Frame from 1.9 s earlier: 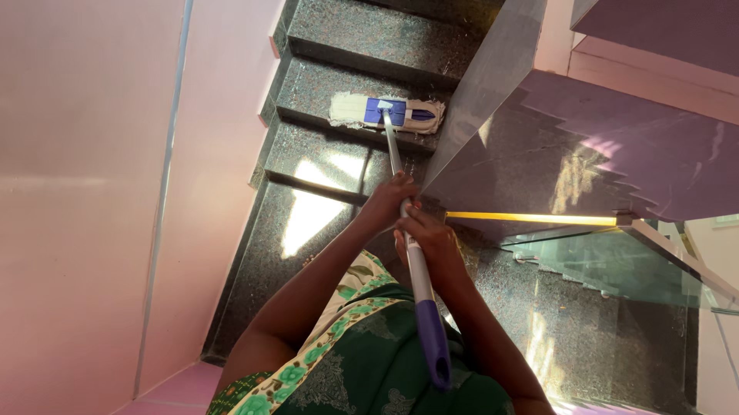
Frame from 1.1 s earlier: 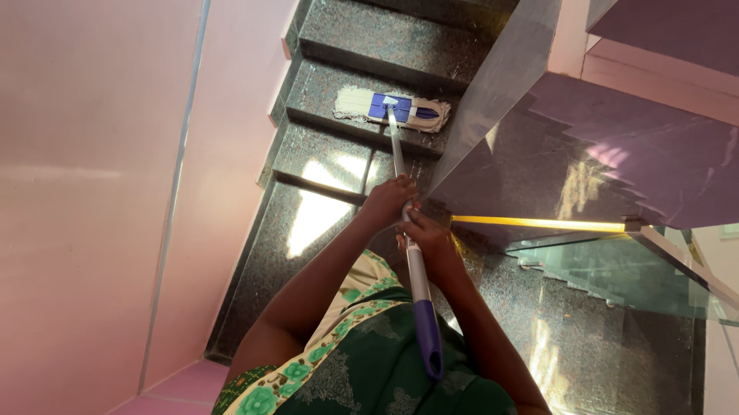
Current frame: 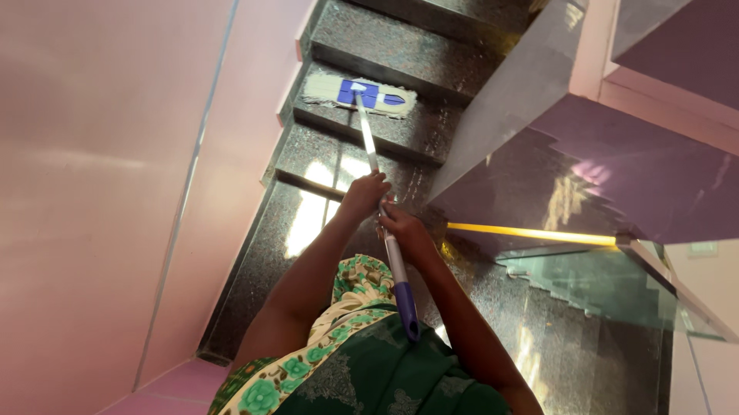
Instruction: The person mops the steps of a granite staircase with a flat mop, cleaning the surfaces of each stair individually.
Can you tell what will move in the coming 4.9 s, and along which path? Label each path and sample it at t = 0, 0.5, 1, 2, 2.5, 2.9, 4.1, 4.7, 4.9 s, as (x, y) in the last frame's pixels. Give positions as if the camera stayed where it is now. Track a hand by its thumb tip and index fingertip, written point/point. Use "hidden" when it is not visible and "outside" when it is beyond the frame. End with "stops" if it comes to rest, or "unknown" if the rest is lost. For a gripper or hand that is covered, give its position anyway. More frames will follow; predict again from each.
flat mop with white pad and purple-tipped handle: (359, 96) (353, 107) (389, 116) (405, 125) (411, 113) (404, 127) (390, 109) (360, 108) (356, 94)
left hand: (385, 197)/(383, 191) (404, 214)/(400, 206) (434, 231)/(429, 220) (421, 223)/(426, 210) (412, 215)/(421, 208) (394, 211)/(400, 207) (402, 211)/(406, 201) (383, 203)/(383, 196) (375, 194)/(377, 184)
right hand: (381, 230)/(381, 220) (402, 247)/(397, 237) (426, 261)/(425, 251) (409, 245)/(411, 239) (405, 238)/(407, 233) (380, 231)/(387, 227) (388, 237)/(389, 229) (371, 236)/(373, 230) (364, 222)/(365, 215)

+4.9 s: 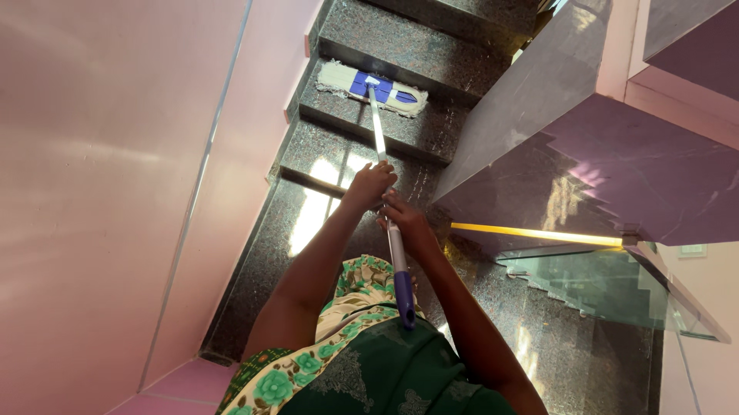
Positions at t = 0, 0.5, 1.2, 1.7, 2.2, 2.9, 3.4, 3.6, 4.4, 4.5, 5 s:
flat mop with white pad and purple-tipped handle: (372, 89) (361, 98) (368, 107) (376, 97) (398, 116) (417, 122) (420, 116) (419, 111) (368, 90) (367, 92) (361, 107)
left hand: (388, 191)/(390, 181) (379, 201)/(384, 184) (393, 205)/(389, 190) (388, 200)/(392, 170) (426, 230)/(431, 204) (443, 231)/(446, 209) (442, 225)/(445, 205) (431, 213)/(437, 200) (389, 189)/(384, 181) (388, 191)/(382, 184) (383, 196)/(383, 191)
right hand: (379, 220)/(380, 212) (364, 236)/(366, 220) (360, 243)/(374, 228) (381, 223)/(386, 217) (419, 252)/(423, 241) (438, 259)/(443, 249) (435, 251)/(441, 241) (425, 244)/(430, 234) (370, 231)/(373, 215) (368, 234)/(376, 217) (373, 235)/(375, 227)

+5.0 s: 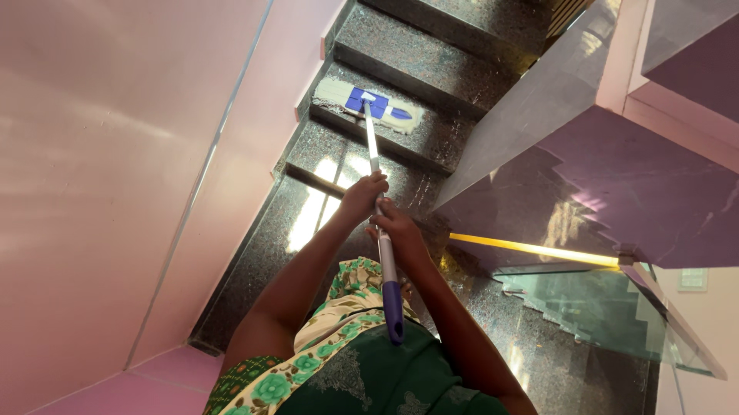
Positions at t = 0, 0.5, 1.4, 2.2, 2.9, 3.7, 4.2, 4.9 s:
flat mop with white pad and purple-tipped handle: (367, 105) (376, 120) (376, 175) (393, 169) (365, 161) (367, 163) (363, 153) (370, 142)
left hand: (383, 195)/(384, 190) (414, 217)/(407, 206) (400, 254)/(401, 248) (403, 258)/(396, 254) (428, 242)/(425, 237) (397, 242)/(397, 236) (397, 238)/(392, 234) (362, 223)/(357, 219)
right hand: (370, 230)/(372, 223) (399, 249)/(400, 243) (389, 283)/(397, 278) (386, 294)/(391, 284) (431, 277)/(431, 268) (405, 277)/(408, 267) (395, 273)/(396, 270) (332, 267)/(341, 261)

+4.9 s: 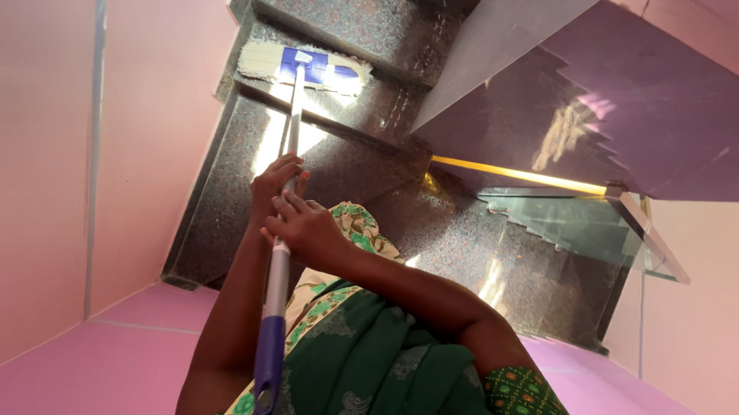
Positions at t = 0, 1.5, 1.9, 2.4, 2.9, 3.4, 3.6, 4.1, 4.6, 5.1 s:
flat mop with white pad and purple-tipped handle: (303, 67) (346, 122) (366, 155) (357, 130) (360, 131) (394, 178) (381, 173) (370, 190) (324, 247) (314, 275)
left hand: (307, 172)/(302, 166) (407, 183)/(399, 182) (442, 199)/(440, 192) (419, 188)/(416, 184) (429, 192)/(421, 187) (443, 226)/(437, 224) (428, 218)/(424, 214) (436, 230)/(427, 225) (398, 259)/(396, 254) (401, 247)/(394, 247)
right hand: (266, 232)/(277, 223) (414, 237)/(408, 224) (480, 256)/(474, 244) (445, 233)/(439, 230) (450, 238)/(445, 234) (457, 287)/(457, 278) (446, 276)/(444, 268) (445, 294)/(443, 287) (425, 306)/(421, 302) (432, 289)/(425, 282)

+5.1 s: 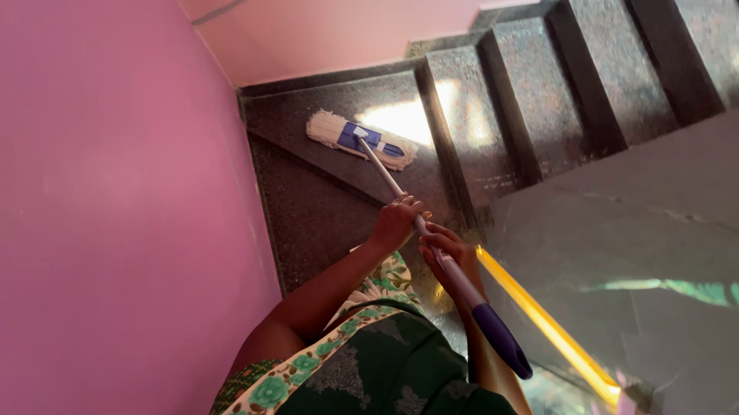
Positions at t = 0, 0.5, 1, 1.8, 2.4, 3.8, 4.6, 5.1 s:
flat mop with white pad and purple-tipped handle: (360, 139) (373, 110) (374, 98) (401, 117) (399, 99) (362, 112) (307, 114) (297, 119)
left hand: (426, 214)/(420, 211) (410, 203)/(411, 182) (401, 192)/(402, 185) (446, 199)/(448, 185) (446, 200)/(447, 186) (421, 194)/(419, 180) (351, 196)/(354, 182) (350, 202)/(359, 186)
right hand: (422, 250)/(424, 238) (416, 227)/(411, 220) (401, 218)/(401, 207) (459, 213)/(452, 206) (457, 217)/(451, 213) (426, 221)/(419, 203) (345, 230)/(341, 212) (329, 268)/(339, 251)

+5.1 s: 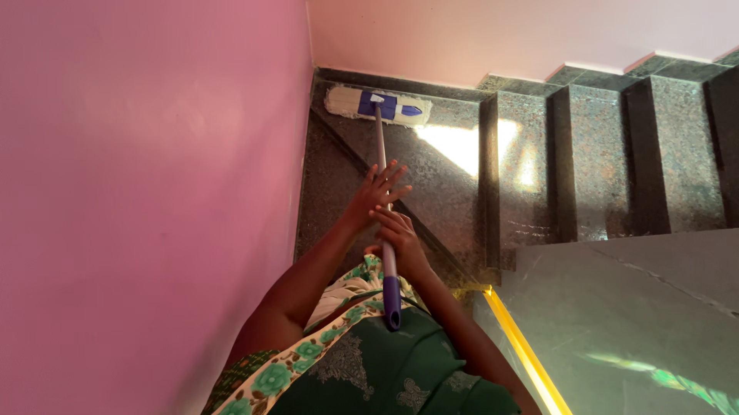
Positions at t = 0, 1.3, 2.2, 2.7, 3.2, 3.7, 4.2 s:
flat mop with white pad and purple-tipped handle: (378, 106) (371, 127) (376, 116) (376, 102) (386, 124) (392, 104) (410, 139)
left hand: (394, 199)/(408, 187) (401, 208)/(406, 201) (402, 206)/(395, 200) (393, 196)/(388, 191) (409, 219)/(405, 215) (409, 203)/(403, 198) (445, 232)/(431, 228)
right hand: (364, 251)/(378, 239) (378, 237)/(376, 234) (379, 237)/(381, 234) (371, 224)/(376, 222) (389, 248)/(392, 247) (390, 230)/(393, 229) (420, 267)/(422, 261)

